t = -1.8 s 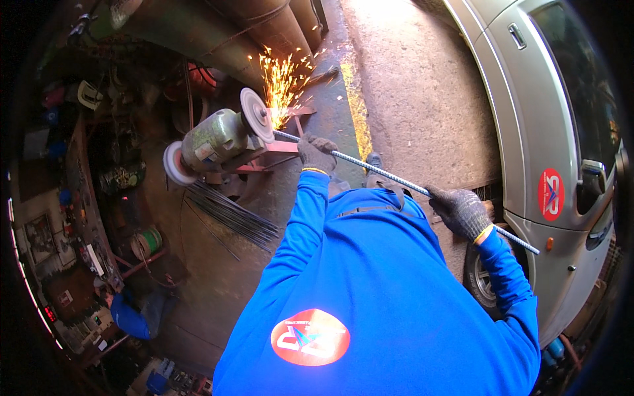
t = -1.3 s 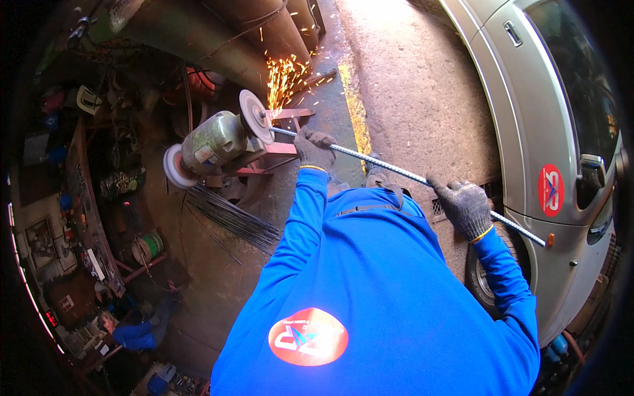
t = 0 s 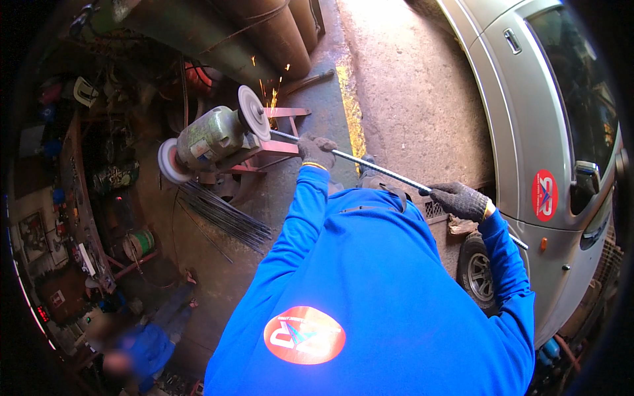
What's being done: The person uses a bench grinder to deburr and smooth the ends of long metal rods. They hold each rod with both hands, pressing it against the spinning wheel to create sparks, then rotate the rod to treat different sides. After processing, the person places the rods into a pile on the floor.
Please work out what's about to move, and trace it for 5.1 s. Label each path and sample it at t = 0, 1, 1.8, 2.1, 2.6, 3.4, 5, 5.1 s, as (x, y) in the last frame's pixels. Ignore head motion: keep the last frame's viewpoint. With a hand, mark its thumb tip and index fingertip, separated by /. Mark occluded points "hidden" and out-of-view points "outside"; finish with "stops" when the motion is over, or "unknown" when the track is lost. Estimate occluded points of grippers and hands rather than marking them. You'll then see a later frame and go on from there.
long ribbed steel rod: (398, 177) (399, 184) (405, 173) (402, 163) (406, 142) (378, 136) (378, 105) (378, 105)
left hand: (307, 132)/(312, 139) (317, 134)/(318, 142) (305, 128)/(305, 138) (316, 129)/(317, 139) (417, 132)/(418, 135) (330, 116)/(348, 130) (312, 116)/(319, 119) (312, 117)/(318, 120)
right hand: (433, 195)/(427, 194) (431, 206)/(427, 206) (442, 193)/(431, 175) (446, 175)/(451, 163) (435, 191)/(433, 188) (434, 152)/(435, 151) (416, 96)/(422, 96) (416, 96)/(422, 96)

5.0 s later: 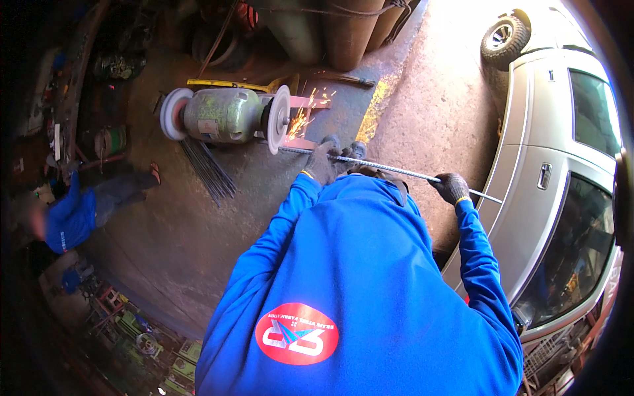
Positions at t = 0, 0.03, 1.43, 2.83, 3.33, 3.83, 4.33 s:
left hand: (331, 143)/(335, 151) (331, 144)/(335, 151) (333, 149)/(331, 154) (332, 150)/(329, 152) (329, 148)/(327, 152) (326, 146)/(325, 149) (325, 144)/(320, 152)
right hand: (431, 181)/(436, 182) (430, 181)/(436, 182) (433, 187)/(431, 189) (430, 194)/(435, 189) (432, 192)/(439, 186) (431, 180)/(439, 177) (431, 194)/(426, 189)

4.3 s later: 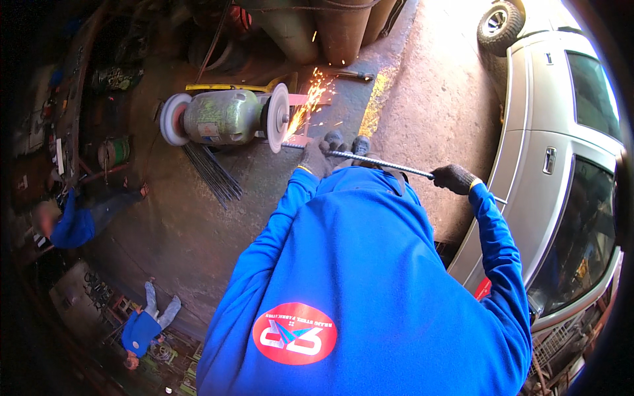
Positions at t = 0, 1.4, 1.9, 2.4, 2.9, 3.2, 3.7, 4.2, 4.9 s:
long ribbed steel rod: (396, 166) (387, 151) (358, 150) (356, 166) (352, 227) (341, 242) (341, 247) (358, 252) (357, 251)
left hand: (326, 140)/(323, 148) (391, 148)/(389, 150) (354, 184)/(349, 162) (356, 183)/(343, 175) (333, 159)/(331, 169) (313, 152)/(315, 161) (303, 149)/(307, 160) (306, 149)/(304, 162) (311, 151)/(309, 164)
right hand: (436, 184)/(432, 179) (409, 168)/(410, 162) (393, 171)/(391, 161) (403, 209)/(398, 201) (377, 286)/(369, 278) (352, 286)/(344, 281) (353, 280)/(346, 278) (368, 281)/(367, 264) (366, 277)/(362, 271)

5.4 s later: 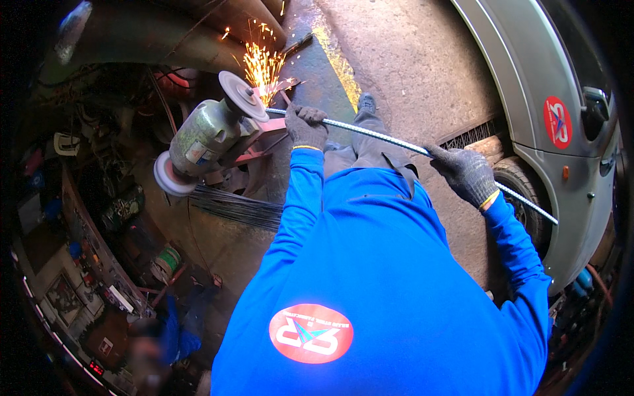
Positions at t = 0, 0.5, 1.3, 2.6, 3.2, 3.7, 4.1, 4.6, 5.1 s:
long ribbed steel rod: (411, 148) (412, 147) (412, 144) (407, 142) (402, 121) (362, 101) (305, 90) (379, 311) (343, 373)
left hand: (293, 103)/(298, 116) (302, 106)/(305, 119) (295, 104)/(299, 115) (295, 105)/(299, 116) (385, 101)/(402, 113) (367, 95)/(368, 100) (342, 230)/(328, 224) outside (439, 395)/outside
right hand: (440, 166)/(431, 146) (446, 168)/(443, 152) (441, 163)/(435, 146) (429, 155)/(437, 153) (442, 142)/(446, 137) (379, 106)/(378, 100) (357, 130)/(354, 124) (343, 216)/(347, 197) (265, 346)/(260, 334)

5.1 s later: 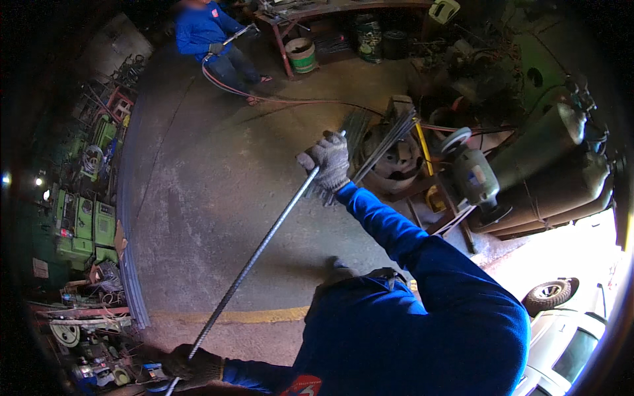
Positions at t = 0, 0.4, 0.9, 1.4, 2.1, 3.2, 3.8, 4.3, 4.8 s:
long ribbed steel rod: (250, 262) (235, 176) (336, 111) (344, 130) hidden hidden hidden hidden hidden
left hand: (172, 386)/(167, 374) (196, 285)/(196, 275) (281, 281)/(283, 283) (277, 247)/(281, 251) (276, 229)/(279, 234) (253, 237)/(257, 242) (247, 243)/(252, 251) (245, 241)/(250, 250) (245, 235)/(249, 246)
right hand: (299, 159)/(313, 159) (294, 137)/(302, 149) (321, 134)/(327, 142) (339, 131)/(340, 131) (327, 134)/(329, 135) (402, 128)/(411, 127) (410, 126)/(418, 127) (411, 127)/(418, 123) (411, 118)/(418, 120)

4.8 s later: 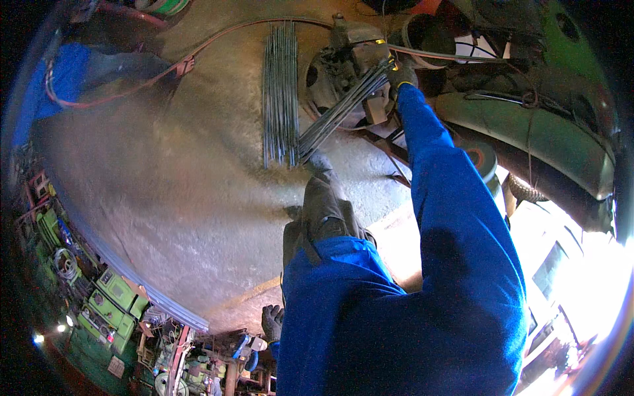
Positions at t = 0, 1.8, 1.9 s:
small bundle of steel rods: (346, 106) (332, 121) (332, 125)
left hand: (266, 308)/(272, 306) (258, 298)/(260, 293) (257, 296)/(258, 292)
right hand: (387, 66)/(396, 62) (347, 112)/(355, 93) (345, 118)/(355, 97)

